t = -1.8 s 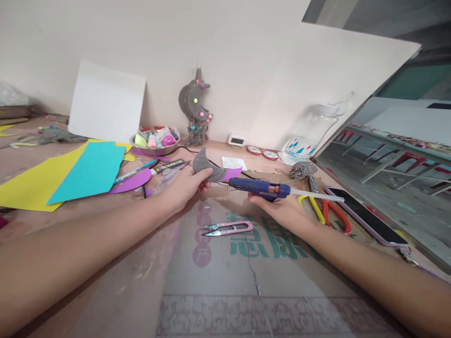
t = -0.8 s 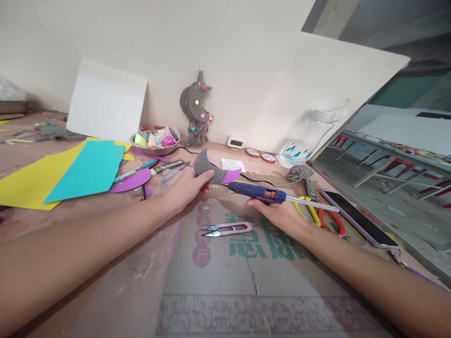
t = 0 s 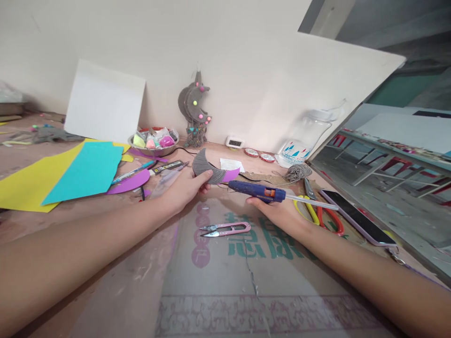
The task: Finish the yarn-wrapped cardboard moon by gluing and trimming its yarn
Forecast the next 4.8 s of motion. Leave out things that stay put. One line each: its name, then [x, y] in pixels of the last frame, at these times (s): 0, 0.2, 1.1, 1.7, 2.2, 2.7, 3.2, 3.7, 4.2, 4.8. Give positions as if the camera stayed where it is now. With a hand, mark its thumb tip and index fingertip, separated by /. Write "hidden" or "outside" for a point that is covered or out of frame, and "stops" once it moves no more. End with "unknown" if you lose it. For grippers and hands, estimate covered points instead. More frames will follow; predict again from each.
yarn-wrapped purple cardboard moon: [209, 171] [209, 170] [209, 170] [210, 171] [211, 172] [206, 167] [213, 170] [214, 169] [211, 171] [217, 176]
blue hot glue gun: [257, 192] [258, 190] [260, 185] [262, 184] [263, 183] [269, 185] [257, 149] [253, 155] [256, 158] [256, 158]
left hand: [215, 172]/[212, 180] [215, 172]/[212, 180] [215, 172]/[212, 181] [216, 174]/[212, 182] [216, 174]/[211, 182] [214, 169]/[210, 176] [220, 171]/[214, 178] [219, 171]/[214, 178] [214, 172]/[210, 181] [224, 190]/[218, 174]
right hand: [248, 196]/[246, 192] [248, 195]/[247, 190] [251, 192]/[253, 189] [251, 188]/[253, 182] [252, 188]/[252, 183] [256, 188]/[261, 185] [254, 155]/[257, 159] [254, 167]/[259, 167] [233, 197]/[229, 185] [233, 201]/[227, 203]

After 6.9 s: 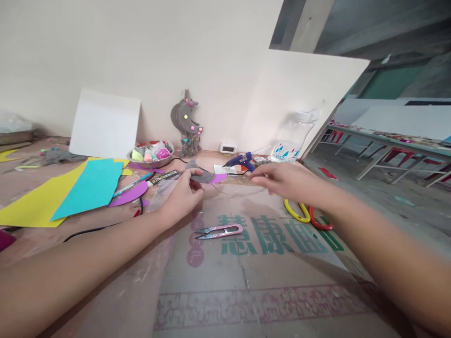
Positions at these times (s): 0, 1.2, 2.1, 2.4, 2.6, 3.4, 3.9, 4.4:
yarn-wrapped purple cardboard moon: [204, 176] [212, 190] [212, 189] [210, 189] [211, 190] [214, 197] [213, 189] [225, 200]
left hand: [202, 191]/[203, 176] [218, 200]/[214, 187] [207, 184]/[210, 184] [201, 182]/[206, 179] [201, 182]/[206, 180] [206, 187]/[211, 185] [206, 178]/[209, 184] [218, 191]/[218, 189]
right hand: [255, 180]/[251, 180] [232, 198]/[225, 200] [231, 193]/[228, 195] [231, 193]/[230, 193] [232, 191]/[231, 193] [233, 191]/[230, 193] [229, 199]/[228, 197] [246, 175]/[245, 179]

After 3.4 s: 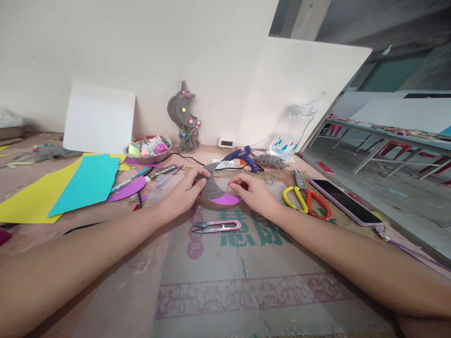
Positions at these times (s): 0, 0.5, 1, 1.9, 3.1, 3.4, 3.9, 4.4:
yarn-wrapped purple cardboard moon: [213, 190] [212, 182] [224, 193] [222, 201] stops
left hand: [205, 180]/[210, 178] [204, 171]/[207, 177] [216, 184]/[217, 182] [220, 196]/[222, 188] [221, 197]/[218, 192] [221, 196]/[218, 183] [221, 196]/[219, 190] [222, 194]/[220, 180]
right hand: [232, 184]/[229, 186] [228, 191]/[227, 190] [245, 167]/[244, 171] [238, 178]/[236, 177] stops

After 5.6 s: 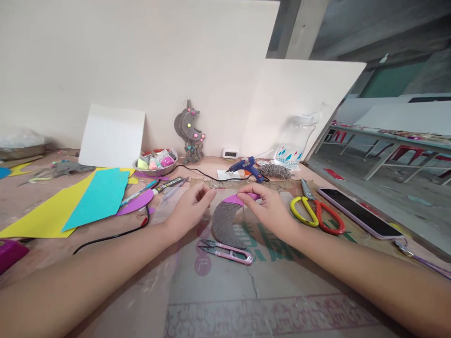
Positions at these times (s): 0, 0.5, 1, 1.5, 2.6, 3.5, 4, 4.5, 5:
yarn-wrapped purple cardboard moon: [225, 214] [226, 214] [226, 213] [229, 208] [230, 202] [233, 197] [230, 201] [229, 205] [227, 204]
left hand: [215, 190]/[209, 202] [224, 203]/[230, 199] [223, 202]/[227, 200] [223, 195]/[224, 198] [225, 197]/[232, 200] [223, 192]/[233, 199] [221, 194]/[223, 184] [224, 198]/[228, 194] [223, 193]/[227, 199]
right hand: [240, 194]/[238, 197] [243, 192]/[241, 194] [243, 191]/[240, 194] [247, 190]/[243, 191] [243, 207]/[239, 206] [245, 191]/[243, 193] [246, 180]/[246, 185] stops

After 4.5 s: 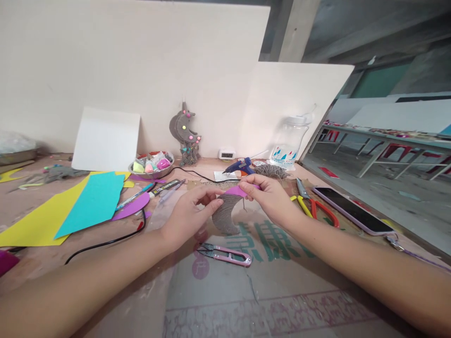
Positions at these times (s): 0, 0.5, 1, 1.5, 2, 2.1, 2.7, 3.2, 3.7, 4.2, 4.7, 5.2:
yarn-wrapped purple cardboard moon: [225, 207] [223, 206] [218, 200] [225, 197] [224, 197] [224, 198] [225, 197] [224, 198] [224, 199] [224, 198] [226, 198] [234, 209]
left hand: [220, 200]/[224, 195] [219, 195]/[223, 201] [213, 192]/[211, 185] [213, 192]/[216, 191] [217, 198]/[217, 199] [217, 198]/[217, 199] [216, 200]/[217, 198] [217, 194]/[218, 201] [217, 197]/[217, 203] [216, 193]/[219, 200] [217, 197]/[218, 203] [222, 199]/[223, 209]
right hand: [240, 183]/[241, 190] [241, 183]/[240, 187] [241, 186]/[243, 194] [228, 203]/[231, 212] [228, 205]/[233, 213] [228, 205]/[234, 214] [228, 206]/[232, 214] [229, 206]/[233, 214] [228, 207]/[231, 215] [228, 206]/[233, 215] [228, 207]/[229, 214] [240, 199]/[227, 196]

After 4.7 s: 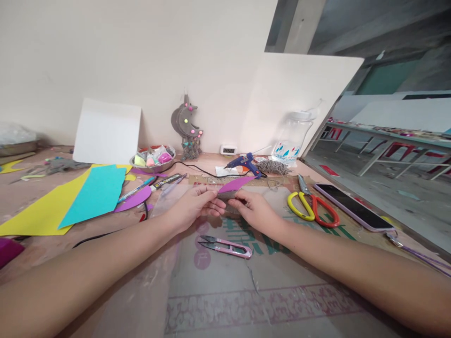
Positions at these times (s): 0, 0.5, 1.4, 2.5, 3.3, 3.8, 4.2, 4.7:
yarn-wrapped purple cardboard moon: [228, 192] [236, 203] [210, 179] [195, 170] stops
blue hot glue gun: [245, 161] [245, 161] [245, 161] [245, 161] [245, 161] [245, 161] [241, 161] [250, 150]
left hand: [220, 191]/[221, 197] [224, 193]/[225, 203] [207, 179]/[203, 189] [202, 173]/[198, 182] stops
right hand: [230, 201]/[231, 208] [243, 193]/[230, 190] [229, 197]/[227, 182] [243, 205]/[234, 180] [268, 202]/[280, 208] [268, 179]/[264, 173] [242, 169]/[246, 163] [245, 160]/[241, 160]

